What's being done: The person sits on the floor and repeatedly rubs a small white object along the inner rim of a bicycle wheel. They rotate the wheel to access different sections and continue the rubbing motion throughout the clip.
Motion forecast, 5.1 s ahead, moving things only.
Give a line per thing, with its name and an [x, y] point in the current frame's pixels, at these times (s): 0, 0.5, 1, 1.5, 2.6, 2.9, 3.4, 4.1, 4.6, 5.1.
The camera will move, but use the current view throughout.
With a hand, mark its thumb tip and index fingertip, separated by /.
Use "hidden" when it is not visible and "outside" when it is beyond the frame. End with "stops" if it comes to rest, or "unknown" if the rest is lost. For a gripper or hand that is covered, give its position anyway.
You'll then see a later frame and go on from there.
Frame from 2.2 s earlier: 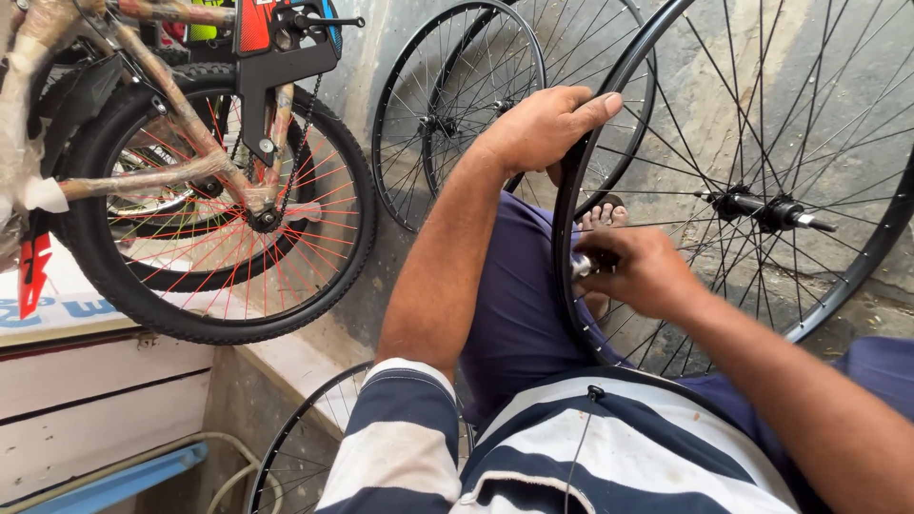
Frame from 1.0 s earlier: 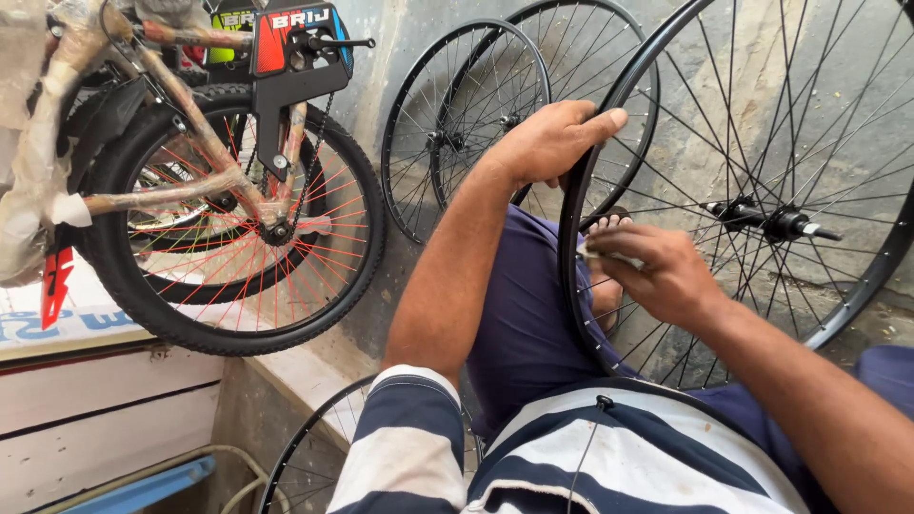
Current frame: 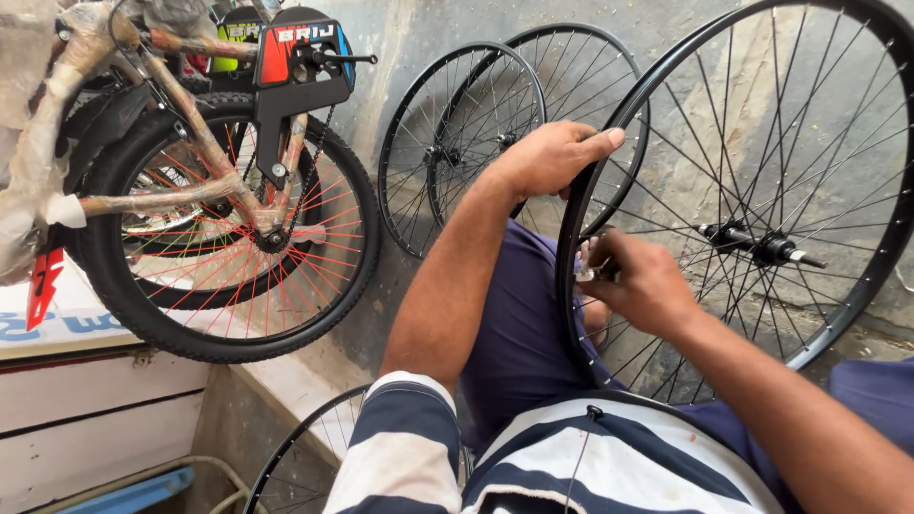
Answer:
black spoked bicycle wheel without tyre: [750, 233] [750, 235] [756, 233] [752, 231] [749, 233] [751, 236] [743, 244] [792, 264] outside [894, 223]
small round silver-white spoke key: [586, 264] [583, 278] [584, 301] [582, 264] [583, 267] [586, 256] [612, 193] [691, 221] outside outside
left hand: [621, 133]/[593, 173] [625, 133]/[590, 173] [630, 155]/[617, 117] [604, 151]/[581, 175] [606, 141]/[586, 175] [610, 143]/[591, 176] [623, 150]/[605, 173] [733, 179]/[695, 153] outside [742, 253]/[772, 208]
right hand: [587, 287]/[601, 259] [590, 274]/[589, 251] [589, 310]/[585, 294] [593, 271]/[588, 257] [580, 284]/[577, 250] [589, 267]/[586, 259] [616, 188]/[610, 184] [679, 225]/[680, 192] outside outside

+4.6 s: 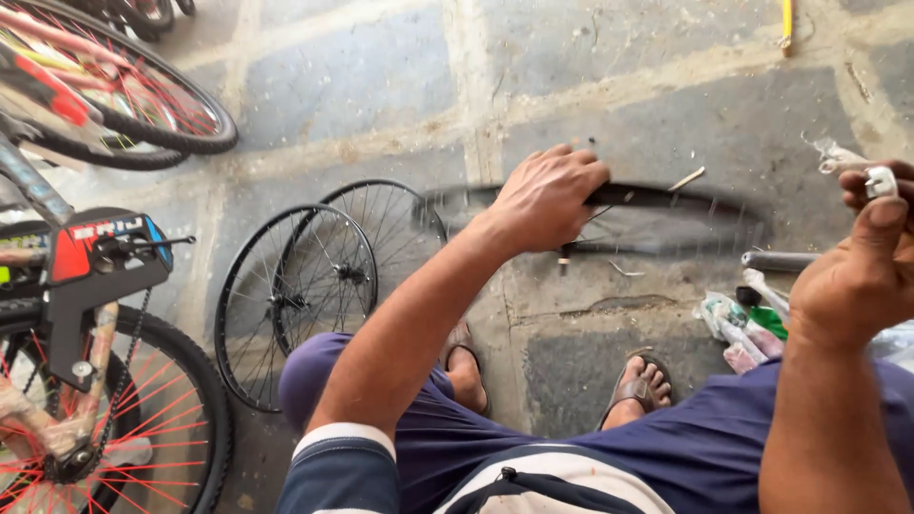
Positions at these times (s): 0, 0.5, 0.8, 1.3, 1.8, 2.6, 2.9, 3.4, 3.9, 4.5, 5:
black spoked bicycle wheel without tyre: [597, 220] [579, 217] [612, 231] [601, 259] [563, 266] [536, 268] [534, 266] [530, 268] [532, 263] [530, 266] [537, 271]
small round silver-white spoke key: [880, 183] [717, 180] [732, 181] [653, 220] [587, 232] [467, 328] [452, 349] [448, 354] [451, 350] [451, 357] [452, 361]
left hand: [589, 202]/[599, 182] [527, 265]/[527, 233] [550, 313]/[552, 280] [541, 365]/[536, 333] [502, 303]/[471, 257] [435, 216]/[431, 201] [429, 219]/[422, 203] [428, 221]/[419, 212] [432, 215]/[421, 206] [427, 222]/[416, 210] [440, 208]/[426, 199]
right hand: [879, 201]/[866, 185] [727, 188]/[737, 179] [765, 154]/[759, 157] [659, 190]/[646, 202] [584, 208]/[587, 216] [478, 344]/[470, 326] [459, 358]/[454, 344] [457, 369]/[435, 335] [461, 366]/[451, 352] [454, 384]/[433, 352] [464, 381]/[462, 366]

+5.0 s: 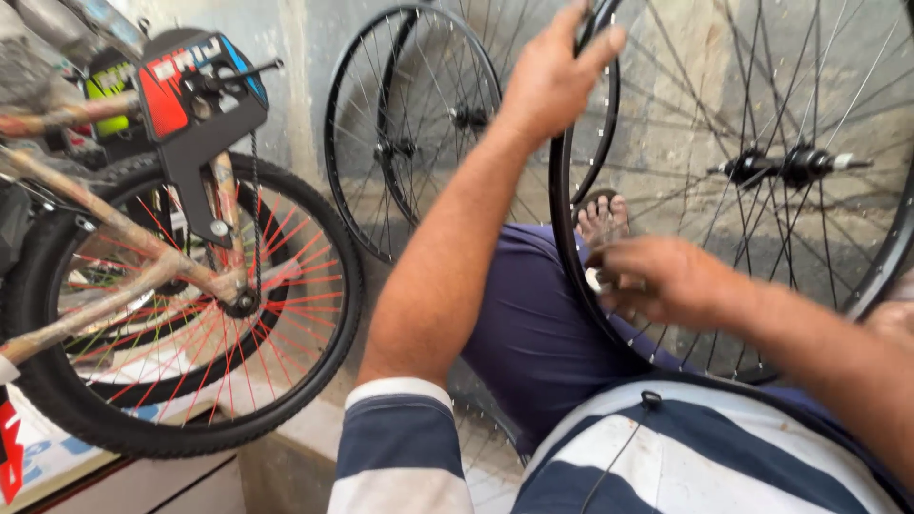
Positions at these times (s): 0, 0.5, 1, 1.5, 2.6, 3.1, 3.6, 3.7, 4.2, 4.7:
small round silver-white spoke key: [597, 280] [596, 235] [585, 242] [585, 239] [582, 260] [586, 261] [586, 265] [589, 270] [584, 260] [584, 251]
left hand: [619, 36]/[593, 9] [602, 87]/[576, 84] [602, 88]/[578, 77] [609, 36]/[586, 67] [590, 72]/[570, 48] [594, 74]/[573, 50] [592, 77]/[569, 51] [595, 75]/[574, 48] [597, 71]/[575, 45] [601, 56]/[576, 23]
right hand: [609, 310]/[609, 288] [605, 256]/[601, 234] [597, 244]/[594, 220] [584, 272]/[578, 241] [602, 268]/[586, 233] [584, 282]/[574, 260] [610, 272]/[600, 241] [591, 285]/[577, 240] [584, 286]/[590, 253] [600, 261]/[594, 245]

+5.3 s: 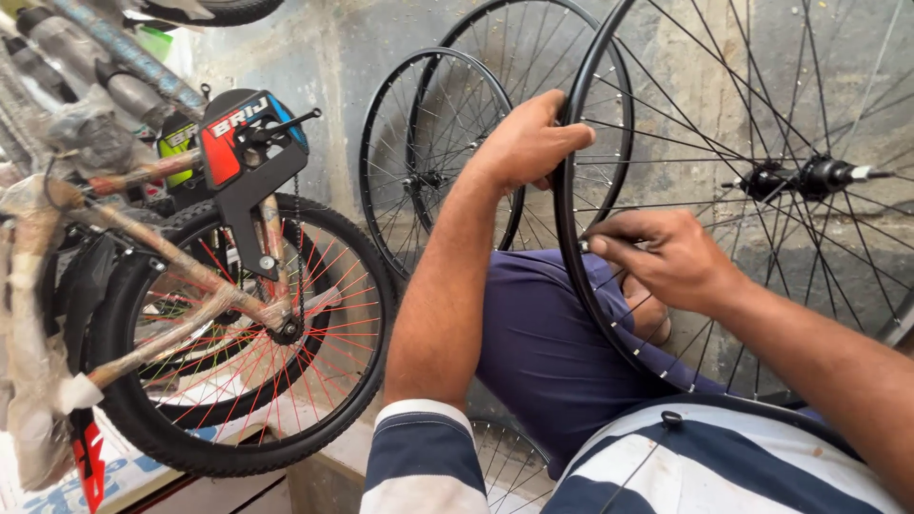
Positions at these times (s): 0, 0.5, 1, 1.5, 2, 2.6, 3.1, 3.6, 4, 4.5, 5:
small round silver-white spoke key: [590, 244] [596, 248] [592, 249] [595, 249] [597, 251] [597, 247] [597, 242] [627, 317] [611, 261] [608, 271] [610, 270]
left hand: [591, 131]/[573, 129] [595, 127]/[577, 126] [594, 131]/[575, 132] [593, 131]/[575, 130] [596, 128]/[576, 129] [598, 130]/[577, 131] [598, 127]/[575, 133] [597, 89]/[577, 66] [602, 112]/[577, 62] [594, 120]/[578, 75] [591, 122]/[572, 83]
right hand: [600, 245]/[593, 235] [602, 259]/[589, 235] [604, 244]/[596, 233] [590, 270]/[582, 258] [610, 261]/[611, 233] [598, 261]/[589, 252] [595, 248]/[599, 223] [647, 338]/[635, 317] [622, 285]/[622, 268] [613, 291]/[600, 245] [608, 294]/[608, 271]

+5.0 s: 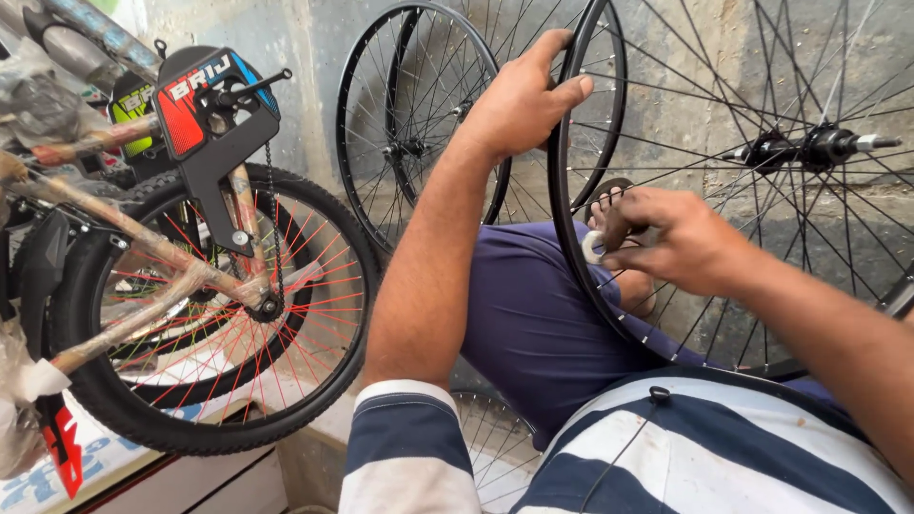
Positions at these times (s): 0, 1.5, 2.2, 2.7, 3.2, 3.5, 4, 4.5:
left hand: [580, 88]/[561, 44] [597, 79]/[574, 27] [597, 81]/[575, 30] [611, 46]/outside [570, 96]/[549, 116] [572, 74]/[553, 110] [575, 81]/[552, 114] [576, 88]/[555, 115]
right hand: [593, 272]/[594, 247] [616, 264]/[604, 215] [606, 251]/[604, 218] [601, 275]/[591, 248] [616, 262]/[609, 240] [593, 259]/[586, 246] [591, 267]/[575, 235] [591, 264]/[578, 238]

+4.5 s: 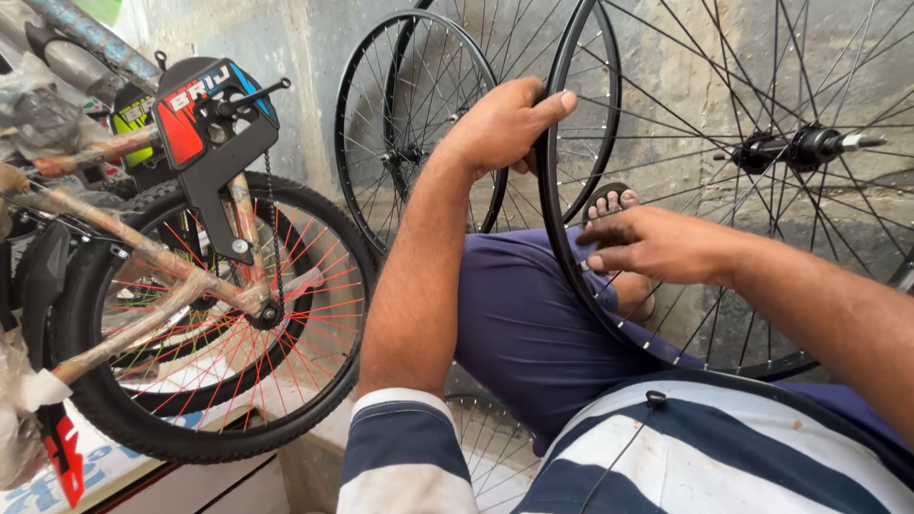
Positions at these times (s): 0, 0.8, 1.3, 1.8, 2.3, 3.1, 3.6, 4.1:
black spoked bicycle wheel without tyre: [778, 150] [776, 155] [791, 152] [796, 145] [796, 148] [794, 153] [796, 150] [780, 152]
small round silver-white spoke key: [590, 263] [598, 266] [589, 246] [598, 247] [598, 252] stops
left hand: [571, 94]/[551, 121] [591, 61]/[565, 33] [582, 118]/[561, 102] [587, 104]/[565, 93] [588, 105]/[566, 102] [591, 111]/[568, 110] [596, 107]/[571, 106] [596, 116]/[569, 116]
right hand: [590, 269]/[576, 243] [612, 295]/[614, 273] [596, 267]/[585, 245] [610, 239]/[607, 235] [596, 268]/[579, 245] [589, 285]/[566, 249] [602, 258]/[607, 226] [621, 252]/[616, 236]

